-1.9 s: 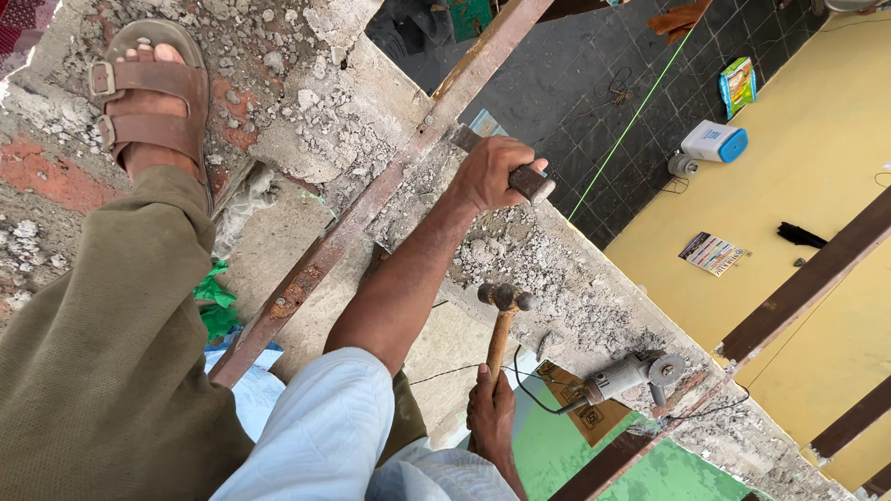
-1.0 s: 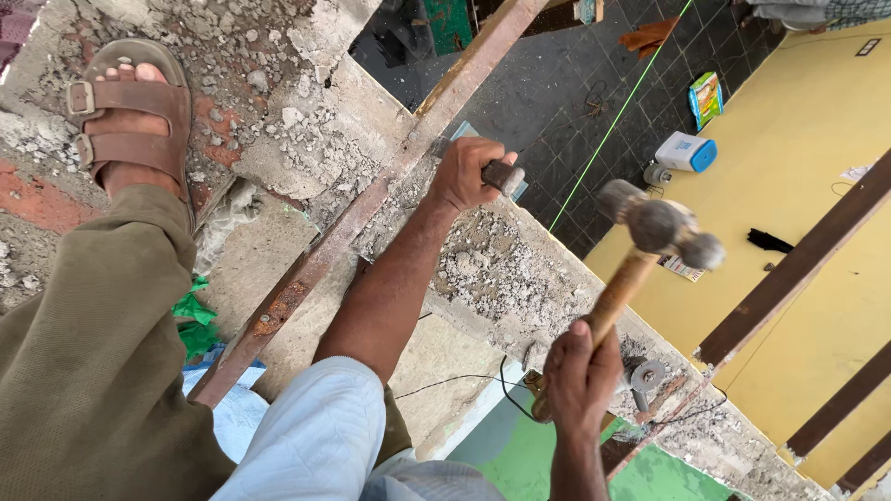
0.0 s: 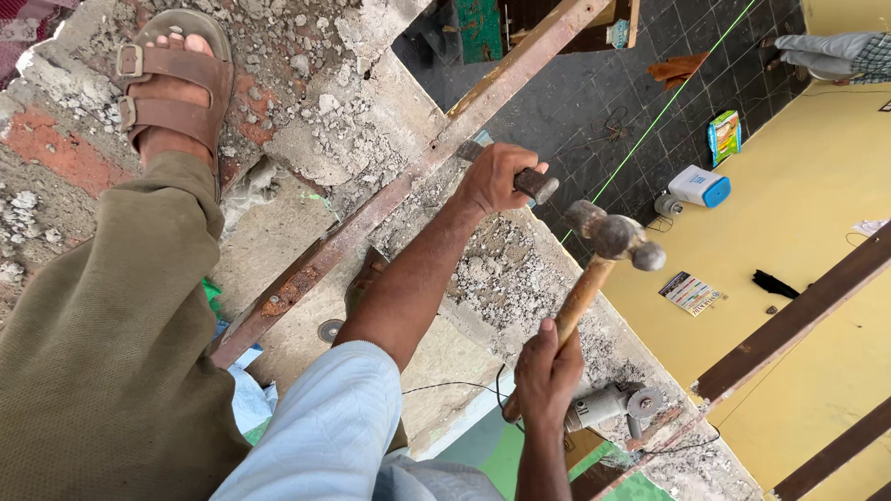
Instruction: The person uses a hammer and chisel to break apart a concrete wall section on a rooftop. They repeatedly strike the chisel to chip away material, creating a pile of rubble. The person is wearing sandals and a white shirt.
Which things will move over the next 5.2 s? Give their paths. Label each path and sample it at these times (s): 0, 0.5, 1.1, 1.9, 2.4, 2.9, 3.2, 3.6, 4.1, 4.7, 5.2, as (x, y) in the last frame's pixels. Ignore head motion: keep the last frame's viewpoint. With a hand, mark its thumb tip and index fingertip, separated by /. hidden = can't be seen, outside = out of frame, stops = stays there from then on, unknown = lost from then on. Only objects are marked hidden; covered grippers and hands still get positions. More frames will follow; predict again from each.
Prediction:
ball-peen hammer with wooden handle: (575, 303) (560, 292) (734, 337) (696, 437) (718, 434) (738, 415) (574, 292) (526, 353) (495, 345) (480, 345) (475, 345)
steel chisel: (507, 170) (507, 165) (508, 165) (510, 165) (512, 162) (514, 160) (507, 162) (499, 170) (409, 149) (481, 169) (440, 194)
left hand: (552, 179)/(525, 182) (558, 167)/(530, 176) (550, 167)/(535, 168) (546, 171)/(530, 169) (545, 171)/(537, 161) (544, 172)/(539, 162) (538, 175)/(533, 164) (535, 167)/(517, 173) (449, 137)/(437, 155) (522, 156)/(488, 164) (490, 180)/(462, 189)
right hand: (545, 335)/(536, 347) (552, 318)/(547, 332) (642, 375)/(618, 369) (704, 408)/(680, 383) (715, 421)/(693, 377) (781, 421)/(741, 375) (553, 317)/(535, 330) (518, 357)/(506, 374) (487, 352)/(478, 367) (475, 348)/(464, 364) (471, 348)/(460, 364)

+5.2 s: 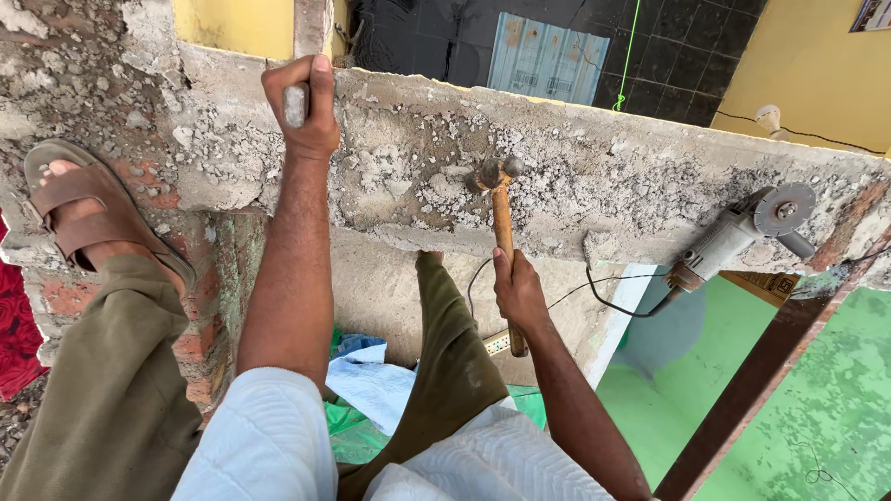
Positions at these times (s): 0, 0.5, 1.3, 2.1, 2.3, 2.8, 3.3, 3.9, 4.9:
ball-peen hammer with wooden handle: (504, 244) (505, 242) (516, 230) (481, 147) (676, 375) (890, 178) (822, 17) outside (503, 250)
steel chisel: (298, 106) (268, 145) (373, 111) (347, 103) (339, 91) (300, 81) (304, 89) (340, 107) (363, 85)
left hand: (333, 45)/(329, 81) (297, 106)/(309, 130) (409, 95)/(393, 119) (383, 84)/(375, 89) (379, 59)/(364, 86) (324, 36)/(322, 69) (324, 49)/(316, 74) (388, 86)/(374, 92) (411, 22)/(387, 27)
right hand: (497, 250)/(501, 272) (497, 250)/(501, 270) (507, 246)/(506, 258) (499, 237)/(506, 243) (661, 332)/(644, 241) (693, 238)/(641, 212) (632, 236)/(593, 216) (827, 396)/(726, 313) (491, 248)/(498, 276)

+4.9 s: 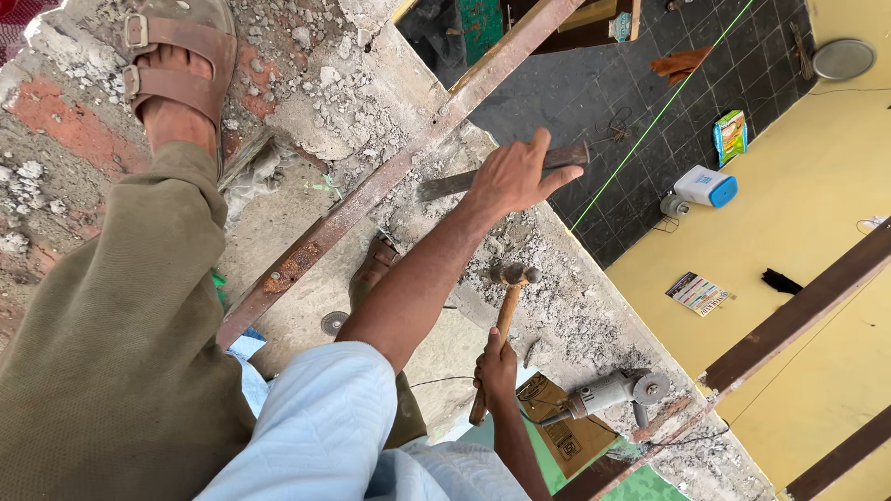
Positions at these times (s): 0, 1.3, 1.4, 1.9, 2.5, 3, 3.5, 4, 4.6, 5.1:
ball-peen hammer with wooden handle: (501, 331) (664, 103) (779, 69) (751, 71) (843, 72) outside (681, 338) (588, 364) (545, 336) (874, 316)
steel chisel: (504, 173) (521, 87) (523, 85) (525, 108) (516, 87) (516, 84) (496, 179) (499, 146) (502, 145) (493, 148)
left hand: (573, 171)/(542, 154) (563, 75)/(539, 87) (563, 74)/(539, 88) (563, 106)/(549, 103) (553, 81)/(537, 81) (560, 64)/(537, 76) (533, 185)/(522, 175) (538, 145)/(526, 136) stops
right hand: (494, 325)/(485, 349) (663, 126)/(645, 150) (779, 78)/(745, 106) (756, 102)/(733, 136) (821, 104)/(784, 142) outside/(881, 204) (624, 358)/(605, 358) (557, 383)/(543, 391) (527, 363)/(517, 374) outside/(840, 263)

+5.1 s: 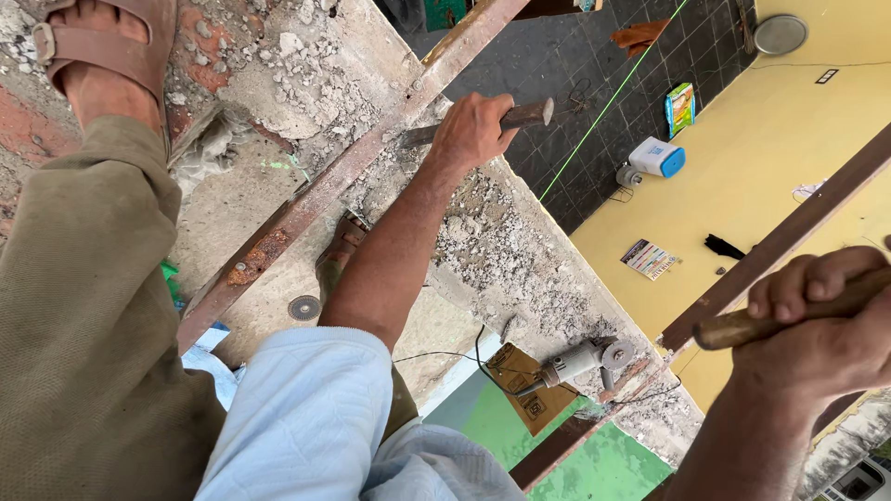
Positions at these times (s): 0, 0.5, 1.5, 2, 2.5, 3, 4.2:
ball-peen hammer with wooden handle: (856, 292) (835, 251) (655, 219) (603, 231) (608, 193) (584, 334) (482, 267)
steel chisel: (476, 125) (474, 130) (470, 132) (464, 116) (469, 119) (467, 139) (399, 188)
left hand: (520, 125)/(507, 116) (517, 133)/(508, 119) (517, 131)/(506, 120) (513, 108)/(499, 103) (514, 112)/(499, 103) (513, 126)/(499, 117) (423, 188)/(408, 180)
right hand: (888, 255)/(826, 243) (811, 266)/(769, 288) (662, 272)/(642, 291) (602, 245)/(587, 275) (655, 232)/(629, 248) (575, 341)/(560, 356) (479, 279)/(476, 274)

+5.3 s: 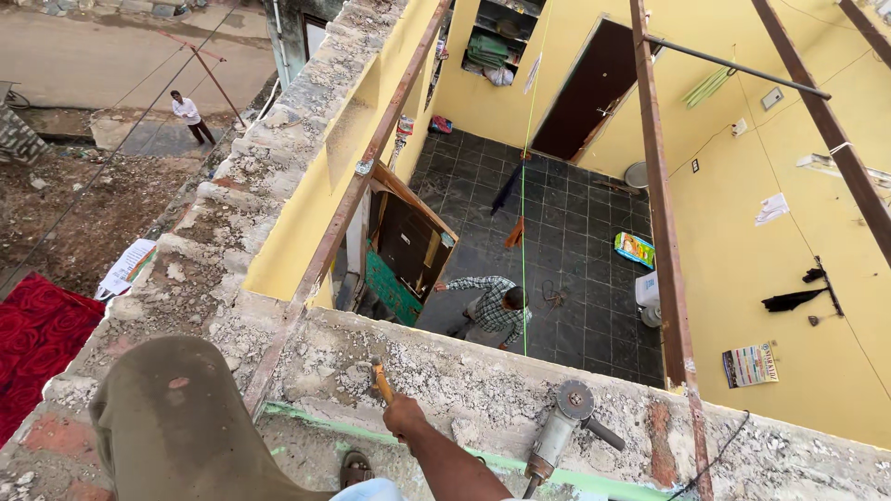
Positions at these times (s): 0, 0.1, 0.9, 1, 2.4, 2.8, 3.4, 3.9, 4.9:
ball-peen hammer with wooden handle: (386, 391) (386, 390) (380, 398) (381, 398) (408, 353) (405, 296) (391, 288) (319, 223) (361, 111)
steel chisel: hidden hidden hidden hidden (311, 295) (309, 289) (302, 283) (295, 282) (309, 289)
left hand: (329, 388)/(338, 394) (358, 385)/(362, 396) (360, 435)/(358, 447) (344, 445)/(342, 459) (332, 277)/(321, 282) (327, 271)/(315, 274) (317, 267)/(308, 271) (310, 265)/(302, 267) (323, 276)/(316, 276)
right hand: (389, 409)/(390, 403) (387, 411)/(390, 404) (383, 417)/(390, 414) (382, 416)/(390, 413) (405, 361)/(415, 365) (401, 303)/(409, 308) (390, 290)/(392, 297) (319, 211)/(331, 215) (356, 99)/(357, 119)

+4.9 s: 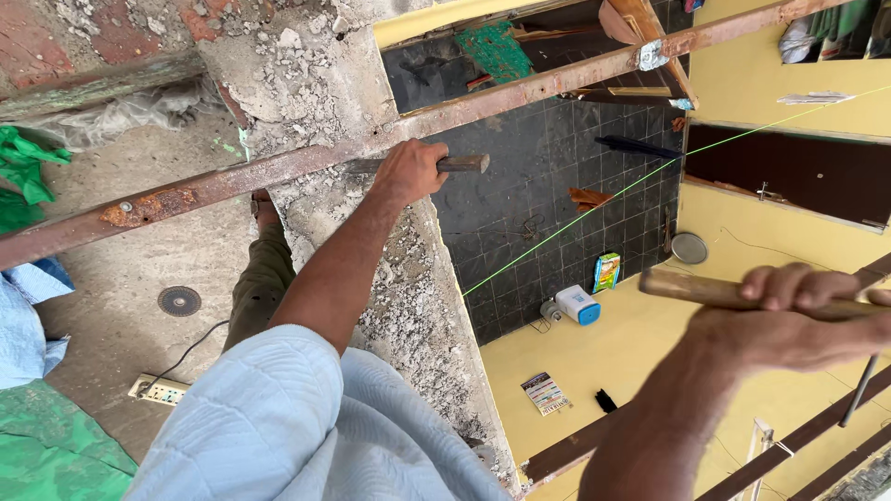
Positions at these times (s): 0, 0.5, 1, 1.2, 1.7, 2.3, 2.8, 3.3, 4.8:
ball-peen hammer with wooden handle: (842, 309) (831, 332) (812, 331) (777, 298) (532, 335) (486, 362) (486, 357) (724, 387) (631, 289)
steel chisel: (418, 164) (417, 165) (416, 165) (416, 165) (417, 164) (399, 196) (414, 162) (404, 178) (386, 187)
left hand: (447, 172)/(441, 162) (452, 171)/(443, 160) (451, 168)/(442, 158) (450, 172)/(442, 159) (447, 160)/(439, 151) (436, 194)/(424, 185) (451, 168)/(435, 159) (434, 182)/(425, 175) (411, 188)/(403, 188)
right hand: (887, 316)/(806, 273) outside/(829, 316) (797, 318)/(764, 312) (743, 275)/(699, 262) (534, 323)/(521, 338) (484, 360)/(474, 379) (490, 356)/(477, 372) (711, 400)/(674, 355) (590, 327)/(562, 325)

